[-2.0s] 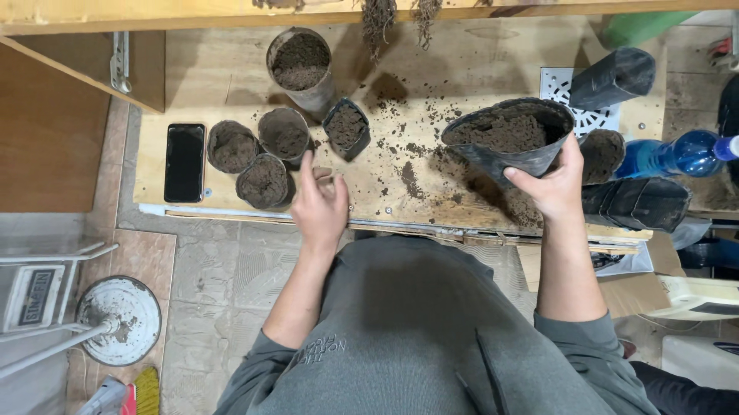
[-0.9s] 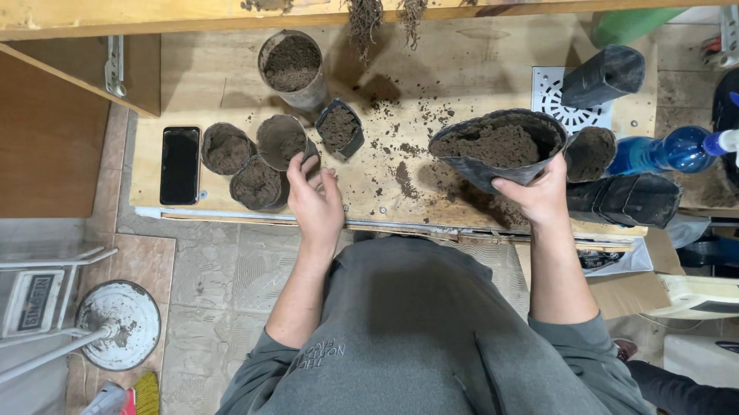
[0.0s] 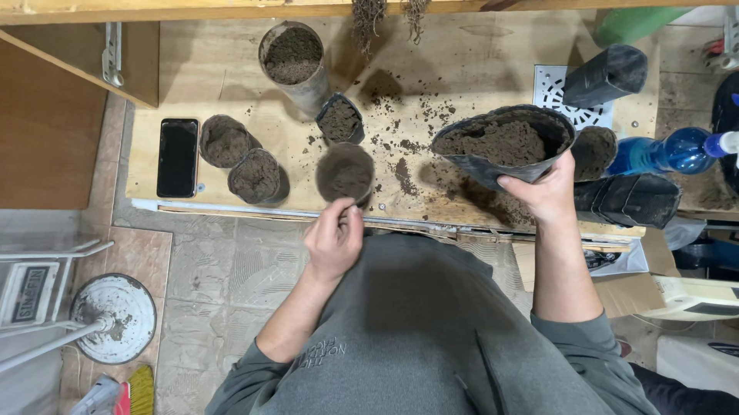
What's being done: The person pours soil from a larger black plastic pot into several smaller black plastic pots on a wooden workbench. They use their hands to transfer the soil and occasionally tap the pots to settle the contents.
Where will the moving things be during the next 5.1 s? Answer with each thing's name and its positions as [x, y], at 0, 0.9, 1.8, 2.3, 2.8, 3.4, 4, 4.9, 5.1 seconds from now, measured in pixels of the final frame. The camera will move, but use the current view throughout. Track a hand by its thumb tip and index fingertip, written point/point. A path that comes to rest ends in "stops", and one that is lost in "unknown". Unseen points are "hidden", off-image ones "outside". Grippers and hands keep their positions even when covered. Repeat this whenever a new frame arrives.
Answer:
large black plastic pot of soil: [505, 146] [466, 141] [461, 132] [454, 130] [452, 133] [436, 134] [436, 131] [446, 125] [443, 121]
small round soil-stained pot: [345, 175] [396, 141] [391, 140] [390, 141] [394, 153] [383, 168] stops
left hand: [351, 203]/[353, 198] [393, 170]/[392, 161] [394, 162]/[388, 150] [392, 167]/[391, 165] [393, 175]/[392, 174] [416, 172]/[389, 87] [431, 160]/[424, 101] [424, 120]/[412, 120] [416, 115]/[409, 115]
right hand: [496, 177]/[535, 121] [468, 173]/[501, 116] [464, 165]/[482, 107] [460, 161]/[478, 105] [460, 157]/[458, 103] [449, 160]/[434, 105] [449, 160]/[437, 100] [446, 141]/[463, 79] [451, 151]/[472, 75]

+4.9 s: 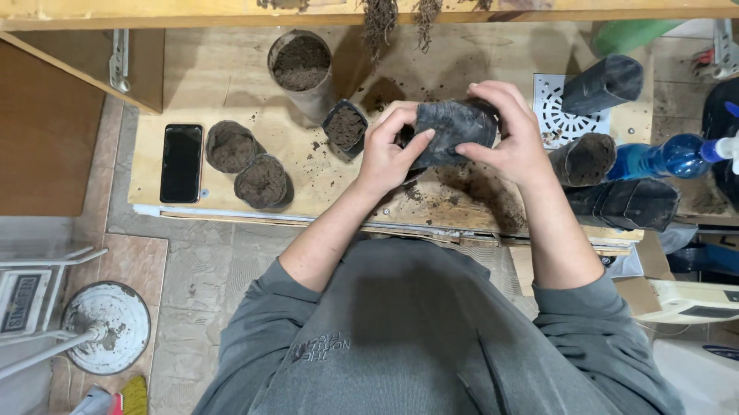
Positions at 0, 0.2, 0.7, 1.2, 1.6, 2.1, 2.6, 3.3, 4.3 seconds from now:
large black plastic pot of soil: [455, 131] [452, 128] [449, 133] [443, 133] [442, 136] [442, 138] [443, 137] [444, 136] [433, 135]
left hand: [433, 127]/[421, 127] [425, 122]/[418, 122] [423, 137]/[406, 101] [420, 154]/[413, 105] [419, 157]/[412, 107] [418, 155]/[413, 108] [414, 154]/[409, 102] [397, 152]/[395, 91] [440, 171]/[434, 108]
right hand: [454, 148]/[472, 87] [460, 157]/[480, 84] [455, 158]/[471, 90] [455, 159]/[465, 100] [452, 161]/[463, 105] [448, 162]/[462, 109] [448, 157]/[465, 107] [451, 157]/[468, 103] [444, 161]/[447, 98]

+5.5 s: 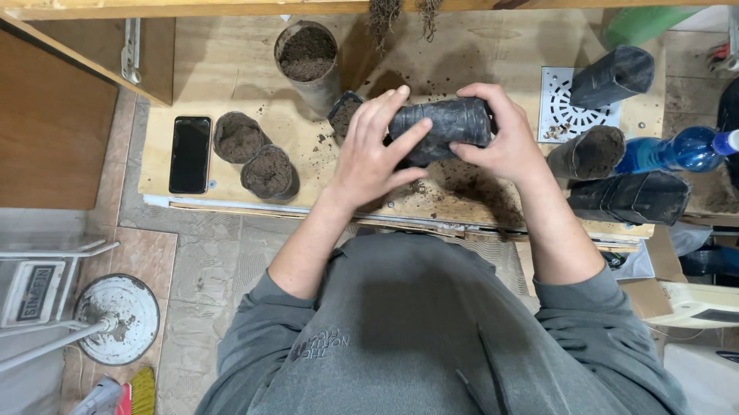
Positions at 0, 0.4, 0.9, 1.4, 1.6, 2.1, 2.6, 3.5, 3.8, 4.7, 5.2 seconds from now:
large black plastic pot of soil: [442, 129] [437, 124] [437, 120] [444, 121] [454, 122] [470, 116] [481, 110] [481, 112] [461, 126] stops
left hand: [435, 175]/[429, 120] [440, 152]/[452, 112] [446, 138]/[460, 112] [449, 161]/[458, 135] [394, 160]/[384, 132] [396, 175]/[393, 162] [427, 193]/[421, 165] [392, 170]/[384, 163] [383, 167]/[382, 183] stops
right hand: [451, 147]/[460, 90] [445, 145]/[456, 89] [449, 144]/[460, 85] [454, 138]/[464, 83] [465, 135]/[477, 80] [488, 129]/[501, 78] [512, 128]/[515, 78] [506, 131]/[515, 79] [474, 146]/[489, 87] [468, 145]/[481, 79] [466, 146]/[480, 78]

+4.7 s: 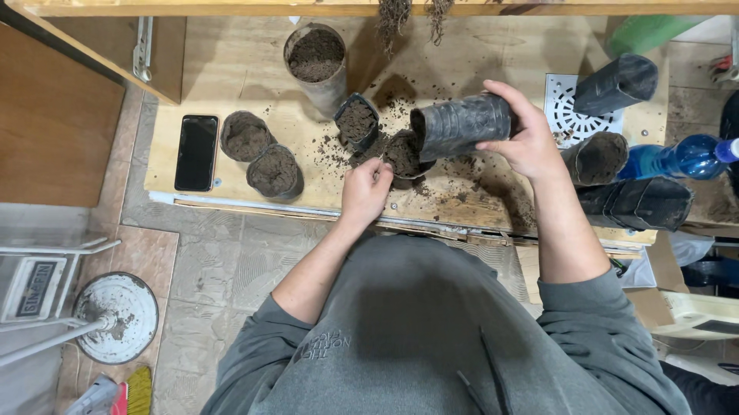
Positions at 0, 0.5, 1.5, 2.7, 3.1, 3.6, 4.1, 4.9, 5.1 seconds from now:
large black plastic pot of soil: [462, 127] [462, 127] [478, 126] [500, 117] [501, 117] [502, 115] [514, 114] [463, 171] [466, 181]
left hand: [391, 171]/[388, 188] [389, 171]/[387, 187] [399, 177]/[407, 158] [413, 179]/[418, 162] [405, 178]/[415, 163] [407, 179]/[424, 159] [391, 166]/[386, 174] [468, 226]/[446, 138] [465, 224]/[451, 145]
right hand: [473, 149]/[488, 84] [471, 149]/[487, 83] [499, 143]/[513, 96] [527, 132]/[529, 109] [528, 134]/[531, 113] [530, 129]/[533, 109] [537, 134]/[529, 122] [485, 166]/[454, 160] [489, 168]/[457, 160]

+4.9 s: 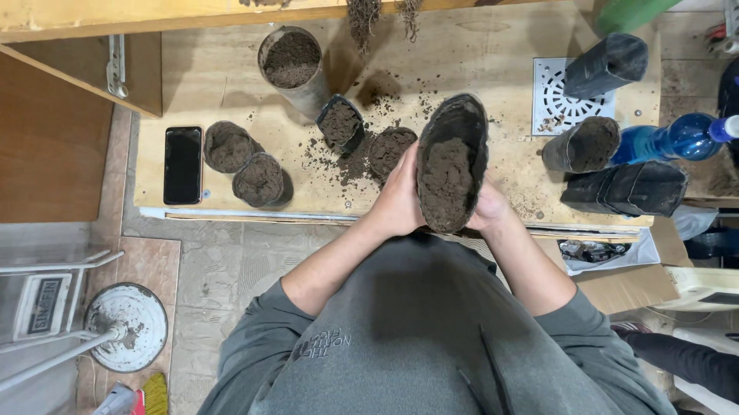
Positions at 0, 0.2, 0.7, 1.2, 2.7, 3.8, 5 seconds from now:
large black plastic pot of soil: [451, 165] [455, 175] [458, 179] [471, 180] [522, 120] stops
small round soil-stained pot: [391, 154] [391, 154] [391, 154] [391, 154] [392, 157] [295, 167] [272, 124]
left hand: [458, 222]/[431, 134] [455, 220]/[436, 140] [456, 221]/[435, 145] [466, 223]/[448, 148] [373, 170]/[385, 180] [258, 164]/[260, 193] [245, 110]/[244, 130]
right hand: [474, 157]/[442, 154] [478, 160]/[445, 153] [458, 166]/[439, 144] [507, 169]/[495, 149] [552, 120]/[565, 100] [502, 173]/[501, 157] [508, 181]/[506, 163]

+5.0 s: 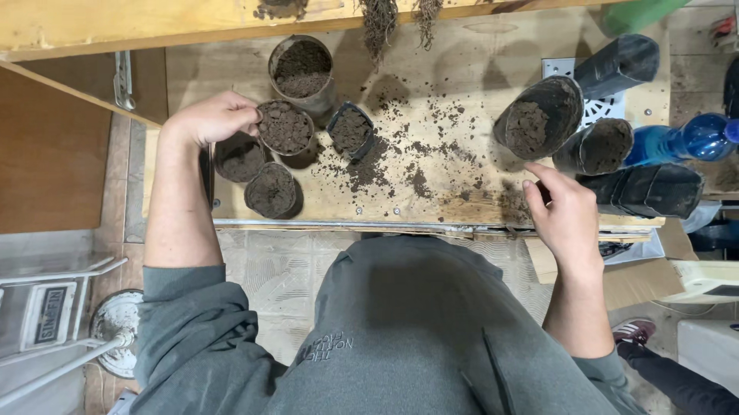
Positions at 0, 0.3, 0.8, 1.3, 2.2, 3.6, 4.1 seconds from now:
small black soil-stained pot: [596, 148] [596, 148] [596, 148] [596, 148] [598, 143] [452, 174] [451, 165]
left hand: [258, 115]/[257, 136] [263, 118]/[259, 135] [253, 118]/[255, 125] [302, 137]/[285, 147] [445, 213]/[439, 211] [452, 208]/[433, 145] [449, 194]/[436, 139]
right hand: [530, 182]/[527, 164] [528, 185]/[523, 165] [526, 187]/[525, 170] [528, 190]/[526, 175] [568, 172]/[582, 161] [469, 206]/[466, 184] [512, 168]/[611, 109]

